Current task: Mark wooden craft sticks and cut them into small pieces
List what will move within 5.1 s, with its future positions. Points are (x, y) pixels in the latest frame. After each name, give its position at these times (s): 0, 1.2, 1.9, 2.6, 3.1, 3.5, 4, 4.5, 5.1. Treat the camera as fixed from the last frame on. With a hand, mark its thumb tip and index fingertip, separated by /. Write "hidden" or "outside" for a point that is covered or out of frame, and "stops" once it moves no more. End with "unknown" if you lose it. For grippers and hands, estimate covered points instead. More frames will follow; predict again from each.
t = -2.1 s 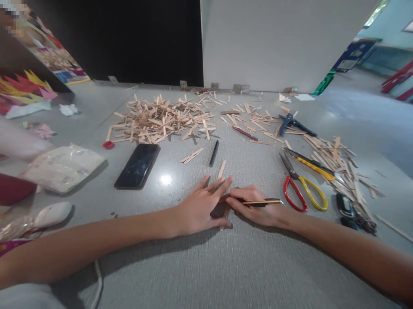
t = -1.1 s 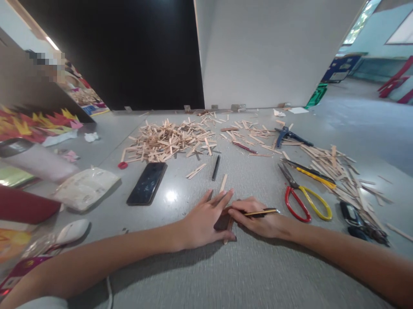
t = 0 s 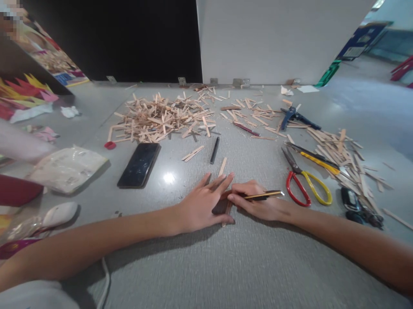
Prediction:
yellow and black pencil: (258, 196) (258, 196) (258, 196) (258, 201) (258, 194) (271, 191) (245, 182) (244, 183) (255, 172)
marked wooden craft stick: (228, 210) (229, 209) (228, 209) (229, 209) (228, 209) (225, 197) (218, 201) (217, 202) (220, 177)
left hand: (235, 225)/(238, 172) (235, 225)/(238, 173) (234, 224)/(237, 174) (235, 224)/(236, 173) (233, 222)/(236, 173) (217, 200)/(228, 173) (209, 207)/(207, 204) (204, 198)/(207, 203) (218, 184)/(221, 183)
right hand: (226, 195)/(234, 206) (226, 195)/(237, 207) (226, 195)/(235, 206) (225, 197)/(234, 210) (226, 194)/(234, 206) (232, 183)/(231, 191) (245, 172)/(231, 160) (240, 175)/(229, 162) (258, 157)/(255, 154)

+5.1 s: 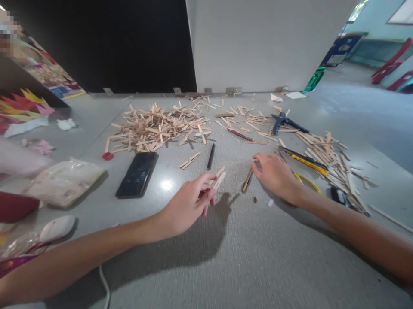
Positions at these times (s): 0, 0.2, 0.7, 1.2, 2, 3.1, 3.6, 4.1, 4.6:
marked wooden craft stick: (217, 183) (220, 181) (210, 180) (211, 179) (211, 180) (222, 193) (226, 198) (223, 194) (217, 188)
dark red craft knife: (240, 135) (240, 135) (247, 139) (251, 147) (240, 176) hidden hidden (249, 200) (235, 196)
left hand: (215, 189)/(218, 188) (226, 190)/(223, 184) (220, 187)/(216, 179) (221, 186)/(218, 176) (218, 188)/(215, 174) (220, 207)/(231, 217) (221, 214)/(236, 222) (228, 207)/(230, 190) (222, 197)/(223, 184)
right hand: (252, 161)/(250, 159) (250, 145)/(249, 146) (248, 146)/(244, 142) (254, 148)/(252, 150) (248, 177)/(249, 182) unknown

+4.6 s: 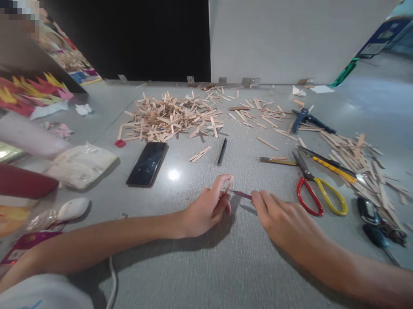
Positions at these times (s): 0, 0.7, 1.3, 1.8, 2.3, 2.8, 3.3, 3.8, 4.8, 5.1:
dark red craft knife: (249, 197) (243, 191) (238, 188) (235, 193) (234, 196) (231, 193) (230, 194) (231, 195) (234, 201) (231, 195)
left hand: (233, 196)/(234, 183) (228, 195)/(232, 179) (225, 195)/(229, 177) (223, 198)/(229, 178) (224, 198)/(228, 180) (222, 198)/(227, 181) (221, 198)/(225, 181) (219, 201)/(225, 181) (222, 203)/(232, 182) (218, 200)/(226, 180)
right hand: (274, 209)/(254, 203) (260, 200)/(246, 194) (250, 192)/(245, 198) (250, 190)/(248, 199) (251, 195)/(248, 204) (250, 195)/(246, 203) (248, 194)/(245, 202) (248, 196)/(245, 204) (252, 200)/(249, 211) (245, 195)/(243, 205)

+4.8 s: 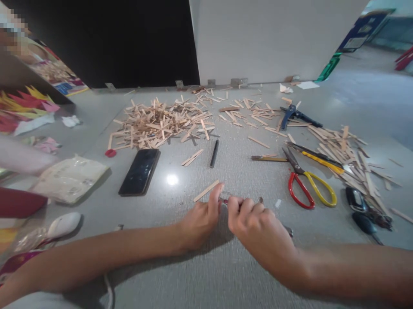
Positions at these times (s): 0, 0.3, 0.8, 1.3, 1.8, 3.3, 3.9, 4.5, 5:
marked wooden craft stick: (221, 191) (216, 186) (216, 184) (220, 182) (224, 185) (226, 187) (225, 185) (227, 187) (223, 185)
dark red craft knife: (227, 202) (225, 195) (223, 193) (232, 186) (237, 189) (240, 189) (240, 186) (242, 190) (240, 192)
left hand: (216, 204)/(224, 183) (212, 202)/(220, 182) (213, 200)/(218, 179) (220, 192)/(225, 191) (216, 196)/(224, 199) (223, 193)/(221, 210) (223, 192)/(221, 208) (223, 194)/(222, 209) (225, 190)/(220, 208)
right hand: (244, 199)/(243, 210) (238, 195)/(237, 204) (242, 194)/(234, 201) (243, 191)/(233, 195) (258, 200)/(241, 203) (232, 192)/(248, 204) (234, 189)/(245, 203) (239, 190)/(247, 205) (226, 194)/(241, 205)

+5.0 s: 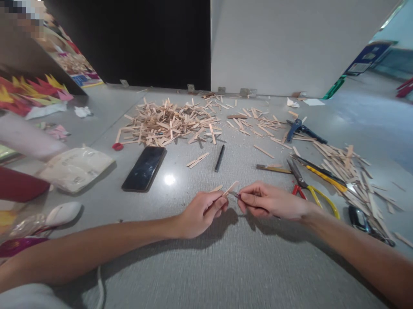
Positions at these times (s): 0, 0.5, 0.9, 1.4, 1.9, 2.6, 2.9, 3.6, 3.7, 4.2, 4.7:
dark red craft knife: (246, 199) (243, 190) (244, 195) (243, 195) (238, 192) (238, 191) (241, 188) (247, 192) (247, 192) (243, 195) (246, 196)
left hand: (230, 196)/(222, 213) (228, 193)/(224, 209) (227, 200)/(222, 214) (230, 195)/(223, 212) (227, 193)/(221, 209) (229, 190)/(222, 208) (226, 192)/(223, 209) (228, 197)/(233, 208) (228, 197)/(232, 208) (227, 199)/(227, 213) (233, 198)/(229, 216)
right hand: (232, 199)/(245, 213) (240, 191)/(243, 206) (244, 197)/(251, 213) (232, 200)/(245, 211) (231, 194)/(238, 209) (234, 192)/(237, 207) (238, 191)/(241, 206) (243, 193)/(247, 208) (244, 193)/(247, 208) (255, 200)/(247, 207) (241, 198)/(247, 213)

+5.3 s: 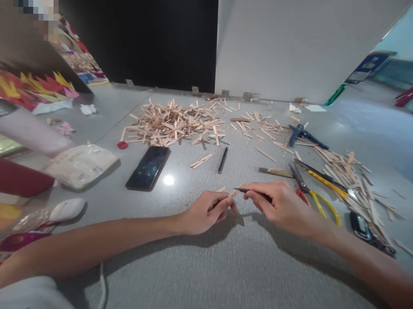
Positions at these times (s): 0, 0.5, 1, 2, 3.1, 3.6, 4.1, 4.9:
marked wooden craft stick: (232, 195) (234, 189) (234, 190) (233, 190) (233, 190) (234, 186) (234, 186) (236, 194)
dark red craft knife: (252, 192) (251, 193) (252, 192) (251, 194) (241, 197) (241, 190) (240, 190) (256, 185)
left hand: (238, 197)/(234, 215) (236, 197)/(238, 210) (233, 198)/(237, 209) (236, 197)/(236, 215) (236, 198)/(227, 215) (237, 195)/(229, 214) (237, 195)/(230, 213) (227, 197)/(237, 195)
right hand: (244, 193)/(237, 203) (247, 194)/(247, 208) (248, 192)/(251, 209) (244, 195)/(250, 211) (235, 198)/(244, 214) (235, 190)/(245, 207) (241, 194)/(238, 204) (242, 184)/(243, 201)

